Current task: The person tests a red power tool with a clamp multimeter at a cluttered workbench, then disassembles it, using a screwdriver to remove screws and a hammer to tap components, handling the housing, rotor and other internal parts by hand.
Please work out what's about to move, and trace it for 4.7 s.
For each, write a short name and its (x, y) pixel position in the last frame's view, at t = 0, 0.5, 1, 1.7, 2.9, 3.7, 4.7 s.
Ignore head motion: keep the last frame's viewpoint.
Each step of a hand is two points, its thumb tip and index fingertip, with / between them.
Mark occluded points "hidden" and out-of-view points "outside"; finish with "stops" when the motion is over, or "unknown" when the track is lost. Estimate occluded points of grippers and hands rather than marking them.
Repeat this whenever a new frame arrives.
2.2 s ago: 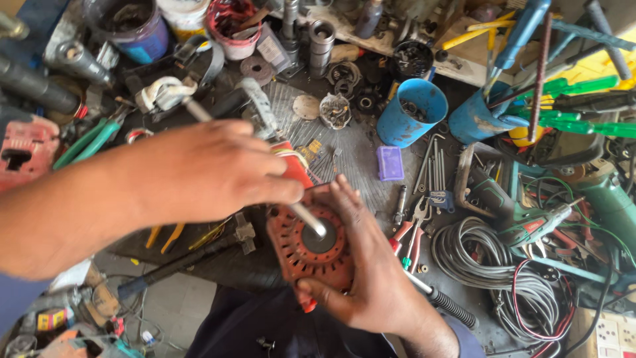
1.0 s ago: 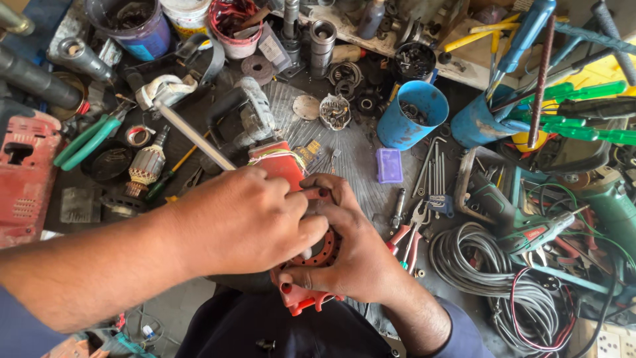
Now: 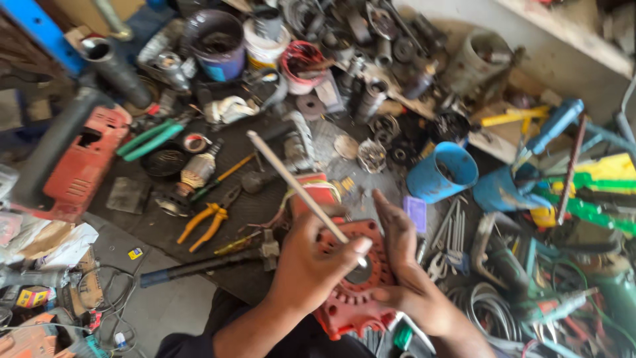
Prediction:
red power tool body: (343, 268) (338, 250) (347, 263) (355, 260) (320, 239) (349, 266) (349, 266)
large steel hex key: (306, 197) (323, 199) (312, 219) (311, 219) (251, 315) (225, 213) (424, 222)
left hand: (365, 245)/(339, 213) (371, 247)/(361, 221) (382, 315)/(325, 214) (370, 323)/(351, 245) (298, 298)/(309, 270) (258, 286)/(272, 287) (384, 274)/(393, 247)
right hand: (375, 293)/(387, 203) (307, 48)/(285, 52) (225, 170)/(232, 182) (241, 156)/(231, 183) (340, 318)/(327, 289) (404, 314)/(414, 287) (414, 278)/(419, 258)

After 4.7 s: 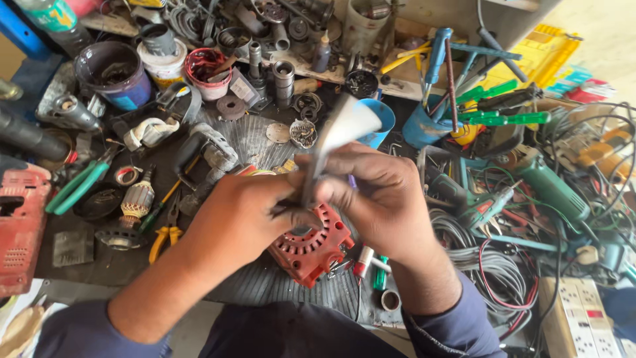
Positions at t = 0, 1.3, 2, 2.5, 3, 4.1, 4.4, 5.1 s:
red power tool body: (303, 239) (294, 233) (296, 241) (287, 221) stops
large steel hex key: (318, 159) (280, 196) (297, 182) (449, 152) (326, 186) (315, 192) stops
dark round cap with centre bolt: (300, 227) hidden hidden (297, 220) hidden (274, 147) stops
left hand: (310, 218)/(311, 193) (297, 229)/(304, 203) (300, 233)/(291, 207) (306, 227)/(294, 208) (275, 143)/(279, 144) (155, 284)/(150, 268) (143, 259)/(140, 252) (169, 186)/(160, 185)
right hand: (310, 201)/(312, 185) (308, 215)/(288, 183) (307, 203)/(289, 181) (450, 149)/(429, 132) (332, 199)/(314, 177) (381, 210)/(374, 203) (409, 216)/(397, 209) (431, 267)/(427, 252)

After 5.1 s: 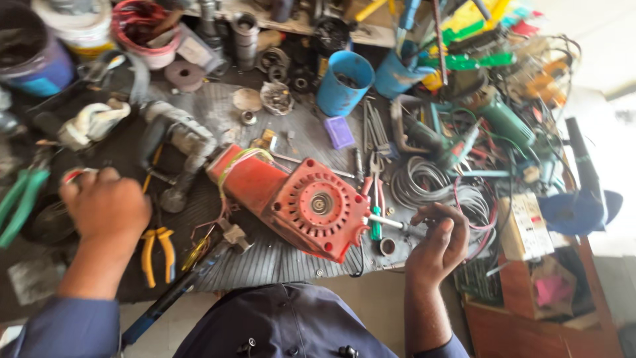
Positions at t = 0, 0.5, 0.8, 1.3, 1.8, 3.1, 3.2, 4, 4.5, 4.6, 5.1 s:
green-handled screwdriver: (376, 219) (376, 219) (378, 215) (407, 205) (504, 146) (442, 140) (441, 154) (447, 140) (436, 183) (442, 191) (444, 200)
left hand: (143, 185)/(131, 186) (149, 189)/(142, 187) (173, 218)/(170, 214) (216, 237)/(220, 227) (376, 202)/(375, 176) (354, 215)/(360, 202) (353, 216)/(362, 203) (361, 211)/(364, 194) (363, 208)/(362, 202) (367, 207)/(360, 203) (375, 200)/(359, 195)
right hand: (442, 220)/(432, 205) (378, 237)/(388, 239) (373, 234)/(390, 235) (406, 221)/(419, 215) (508, 165)/(474, 159) (441, 191)/(415, 176) (437, 200)/(413, 186) (443, 170)/(409, 180) (433, 181)/(404, 193) (438, 168)/(416, 193) (430, 177)/(410, 198)

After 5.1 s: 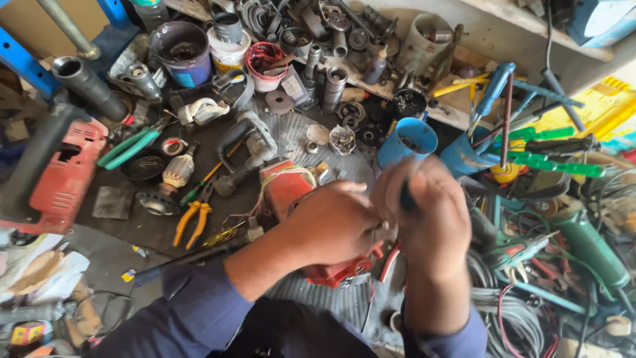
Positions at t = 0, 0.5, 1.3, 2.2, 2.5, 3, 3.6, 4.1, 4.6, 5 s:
green-handled screwdriver: (405, 199) (393, 227) (407, 221) (392, 223) (401, 215) (346, 209) (411, 218) (389, 207) (391, 202) (277, 156)
left hand: (385, 242)/(373, 233) (359, 192)/(355, 189) (358, 233)/(386, 203) (406, 221)/(457, 194) (383, 227)/(429, 194) (362, 215)/(391, 189) (418, 232)/(457, 197) (391, 238)/(408, 189) (382, 227)/(380, 220) (296, 181)/(297, 171)
right hand: (414, 194)/(398, 220) (412, 192)/(390, 218) (460, 198)/(394, 203) (390, 223)/(376, 218) (379, 230)/(374, 208) (360, 218)/(350, 223) (384, 234)/(378, 226) (368, 234)/(364, 228) (377, 227)/(365, 220) (392, 211)/(381, 184)

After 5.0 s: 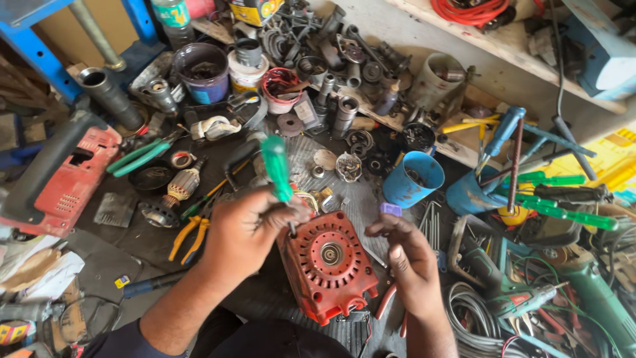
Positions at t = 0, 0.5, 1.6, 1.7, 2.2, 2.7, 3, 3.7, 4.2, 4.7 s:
red power tool body: (320, 254) (320, 254) (298, 244) (298, 245) (307, 247) (316, 265) stops
green-handled screwdriver: (280, 181) (303, 197) hidden hidden hidden (300, 207) (317, 222) (304, 221) (292, 219) (298, 208)
left hand: (296, 209)/(298, 198) (300, 225)/(299, 210) (302, 286)/(339, 205) (307, 288)/(338, 205) (304, 287)/(336, 221) (274, 227)/(324, 188) (309, 233)/(351, 206) (301, 225)/(341, 198) (305, 201)/(340, 156) (312, 203)/(341, 175)
right hand: (392, 247)/(383, 217) (378, 232)/(371, 206) (349, 208)/(329, 225) (337, 197)/(320, 230) (320, 187)/(327, 226) (302, 219)/(301, 188) (307, 236)/(301, 219) (296, 232)/(290, 213) (286, 245)/(288, 218) (289, 231)/(290, 223)

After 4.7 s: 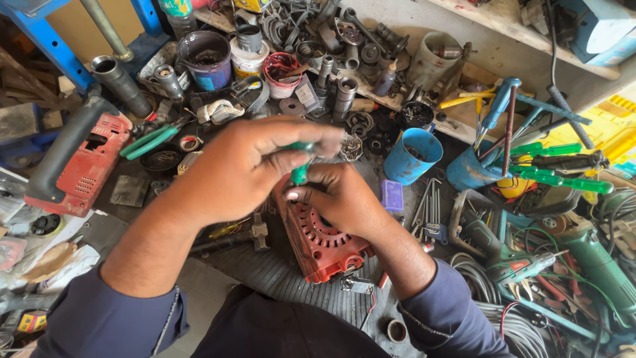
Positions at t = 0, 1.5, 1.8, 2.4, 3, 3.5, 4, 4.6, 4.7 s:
green-handled screwdriver: (299, 169) (302, 163) (305, 167) (302, 156) (301, 162) (299, 166) (301, 154) (304, 162) (299, 155)
left hand: (310, 157)/(335, 128) (314, 155)/(331, 121) (317, 156)/(341, 120) (319, 153)/(333, 114) (306, 153)/(325, 122) (308, 157)/(329, 118) (310, 154)/(322, 125) (305, 159)/(323, 126) (310, 156)/(305, 126)
right hand: (292, 196)/(293, 190) (319, 186)/(302, 176) (330, 176)/(308, 172) (326, 175)/(307, 175) (325, 176)/(303, 172) (325, 177)/(305, 173) (302, 196)/(293, 178) (300, 196)/(293, 183) (299, 199)/(291, 184)

